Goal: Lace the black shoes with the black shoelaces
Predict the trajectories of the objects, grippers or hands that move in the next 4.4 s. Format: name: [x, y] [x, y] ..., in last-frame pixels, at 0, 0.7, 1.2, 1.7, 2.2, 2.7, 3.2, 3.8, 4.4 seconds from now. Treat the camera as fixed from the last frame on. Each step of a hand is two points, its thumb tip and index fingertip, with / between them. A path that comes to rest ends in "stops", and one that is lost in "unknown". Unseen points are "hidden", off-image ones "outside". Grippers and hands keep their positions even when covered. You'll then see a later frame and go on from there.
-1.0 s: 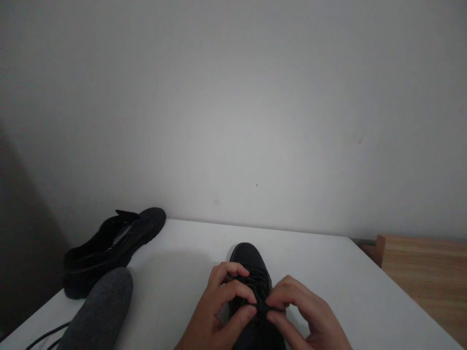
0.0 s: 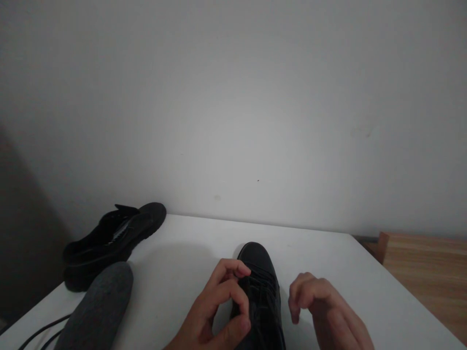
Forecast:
left hand: [247, 321]/[246, 331] [243, 293]/[242, 303] [245, 304]/[240, 310] [229, 280]/[223, 282] [253, 346]/[248, 284] [233, 333]/[252, 302] [243, 291]/[242, 293] [232, 286]/[237, 294] [241, 290]/[238, 282]
right hand: [330, 304]/[299, 318] [274, 294]/[278, 309] [282, 282]/[280, 295] [311, 271]/[298, 289] [263, 340]/[279, 313] [283, 323]/[287, 313] unknown

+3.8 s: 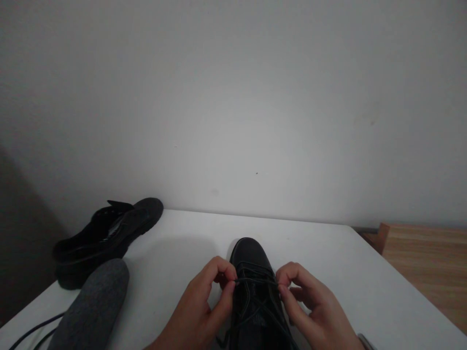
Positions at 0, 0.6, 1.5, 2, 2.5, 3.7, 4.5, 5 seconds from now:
black shoelace: [258, 286] [257, 287] [257, 278] [261, 281] [259, 282] [255, 278] stops
left hand: [230, 281]/[235, 288] [238, 285]/[236, 276] [225, 270]/[219, 274] [223, 268]/[216, 277] [238, 275]/[237, 274] [236, 276]/[237, 279] [232, 275]/[234, 279] [226, 277]/[230, 280]
right hand: [277, 282]/[279, 295] [274, 284]/[275, 280] [302, 263]/[296, 271] [312, 256]/[299, 252] [294, 271]/[276, 266] [272, 279]/[274, 289] [273, 282]/[271, 278] [283, 277]/[286, 289]

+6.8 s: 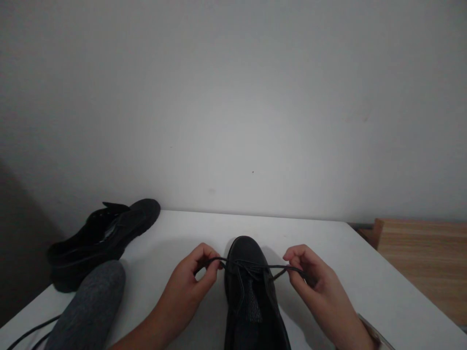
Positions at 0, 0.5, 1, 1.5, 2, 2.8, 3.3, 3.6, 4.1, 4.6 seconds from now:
black shoelace: [251, 267] [252, 266] [251, 265] [249, 262] [253, 266] [253, 265] [253, 265] [254, 266] [258, 268] [254, 252]
left hand: [221, 261]/[219, 270] [208, 239]/[209, 253] [199, 250]/[205, 258] [199, 239]/[221, 286] [226, 253]/[238, 262] [239, 266]/[237, 264] [237, 262]/[237, 268] [233, 266]/[236, 270] [225, 270]/[232, 271] [209, 247]/[207, 245]
right hand: [285, 266]/[285, 264] [298, 251]/[296, 257] [295, 258]/[295, 273] [300, 251]/[277, 290] [275, 265]/[267, 261] [267, 268]/[267, 274] [270, 268]/[269, 273] [274, 267]/[271, 272] [282, 264]/[280, 268] [299, 252]/[297, 258]

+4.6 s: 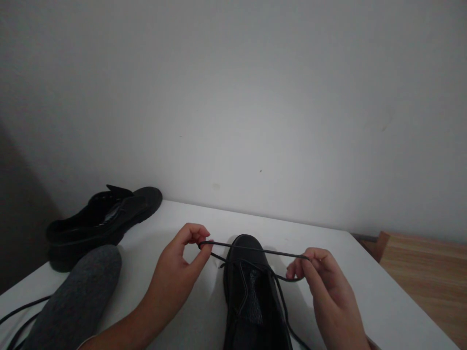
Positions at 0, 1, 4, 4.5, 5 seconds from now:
black shoelace: [255, 252] [251, 258] [15, 321] stops
left hand: [210, 241]/[208, 239] [213, 240]/[214, 251] [251, 301]/[259, 284] [259, 251]/[252, 262] [254, 245]/[252, 266]
right hand: [303, 256]/[300, 262] [273, 273]/[278, 288] unknown

